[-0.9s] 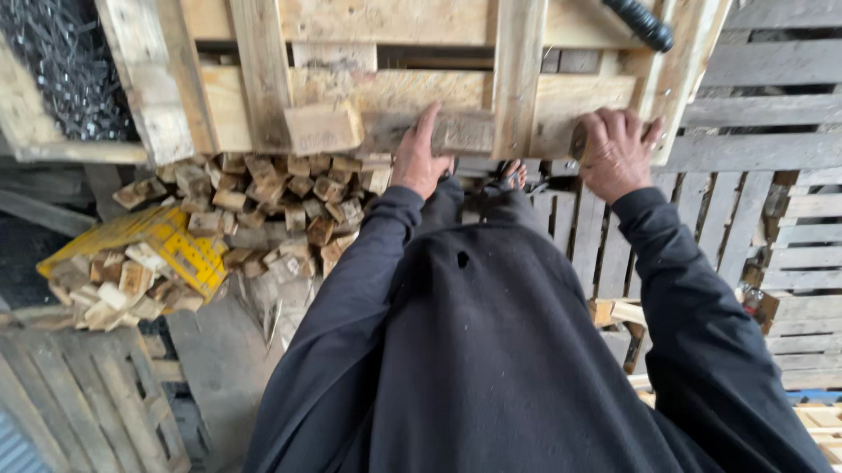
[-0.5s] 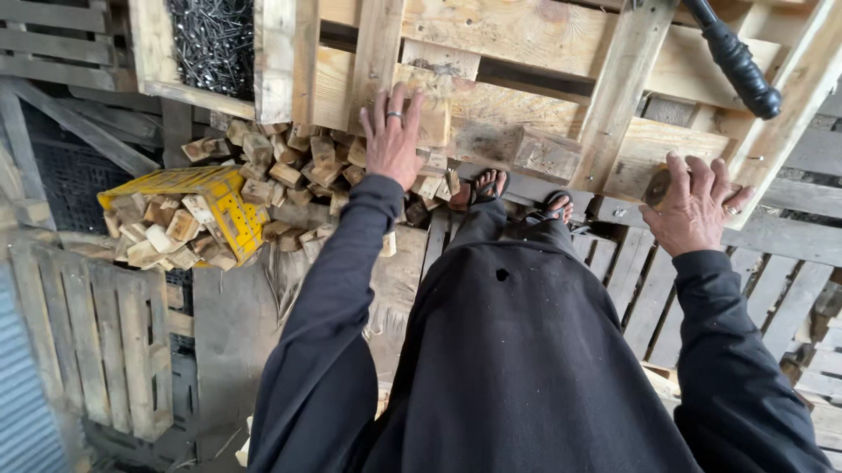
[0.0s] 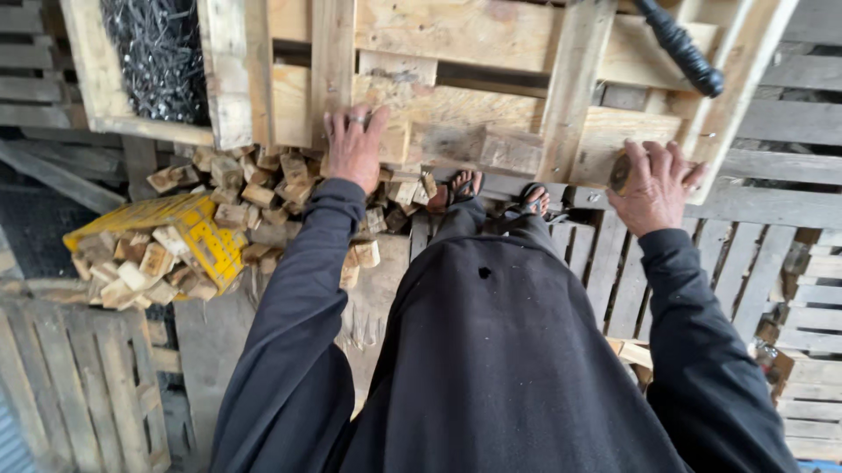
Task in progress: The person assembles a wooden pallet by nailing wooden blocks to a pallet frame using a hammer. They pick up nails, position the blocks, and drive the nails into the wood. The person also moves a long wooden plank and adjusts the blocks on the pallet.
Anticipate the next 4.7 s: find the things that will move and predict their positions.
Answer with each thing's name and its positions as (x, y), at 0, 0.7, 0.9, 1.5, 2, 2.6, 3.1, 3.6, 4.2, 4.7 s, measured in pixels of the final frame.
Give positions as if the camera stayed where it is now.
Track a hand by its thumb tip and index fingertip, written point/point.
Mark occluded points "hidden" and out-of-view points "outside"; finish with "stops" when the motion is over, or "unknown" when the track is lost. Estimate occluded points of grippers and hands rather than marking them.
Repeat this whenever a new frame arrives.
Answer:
pale plank with a brown band: hidden hidden hidden (804, 86) (804, 86) (765, 102) (757, 86) (758, 91) (821, 59) (722, 94)
dark grey wooden plank: hidden hidden hidden (764, 81) (764, 81) (760, 96) (768, 86) (807, 71) outside hidden
brown knotty wooden plank: hidden hidden hidden (762, 98) (762, 98) (762, 98) (762, 98) (727, 110) outside (807, 111)
left hand: (364, 148)/(387, 100) (560, 245)/(580, 232) (582, 281)/(604, 254) (677, 222)/(663, 212) (660, 137)/(651, 112) (697, 144)/(661, 133) (642, 146)/(640, 148) (656, 126)/(671, 133) (750, 60)/(749, 69) (670, 114)/(646, 109)
right hand: (604, 193)/(628, 141) (563, 251)/(575, 226) (603, 268)/(617, 250) (711, 194)/(702, 187) (675, 174)/(661, 170) (704, 186)/(692, 181) (706, 121)/(704, 121) (697, 133)/(699, 129) outside/(808, 63) (786, 133)/(762, 124)

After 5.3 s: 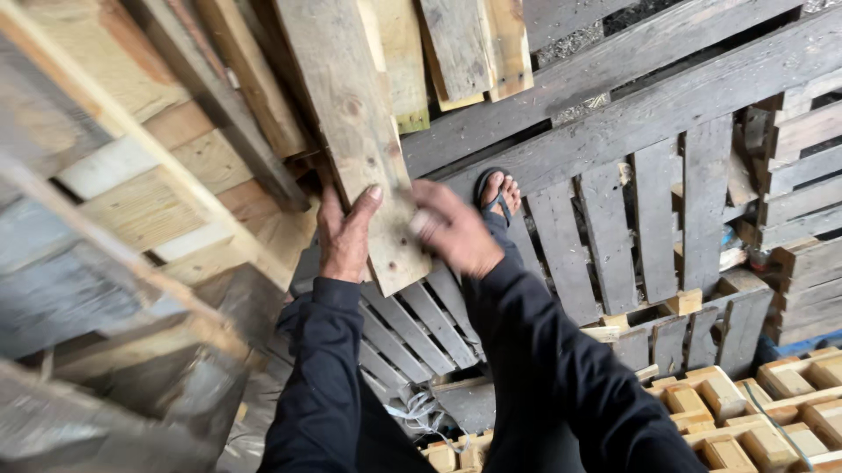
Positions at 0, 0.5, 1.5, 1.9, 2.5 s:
brown knotty wooden plank: (355, 131) (373, 151) (155, 380) hidden outside
light grey wooden plank: (458, 46) (416, 81) hidden hidden hidden
left hand: (371, 190)/(357, 168) (386, 194)/(376, 178) outside unknown

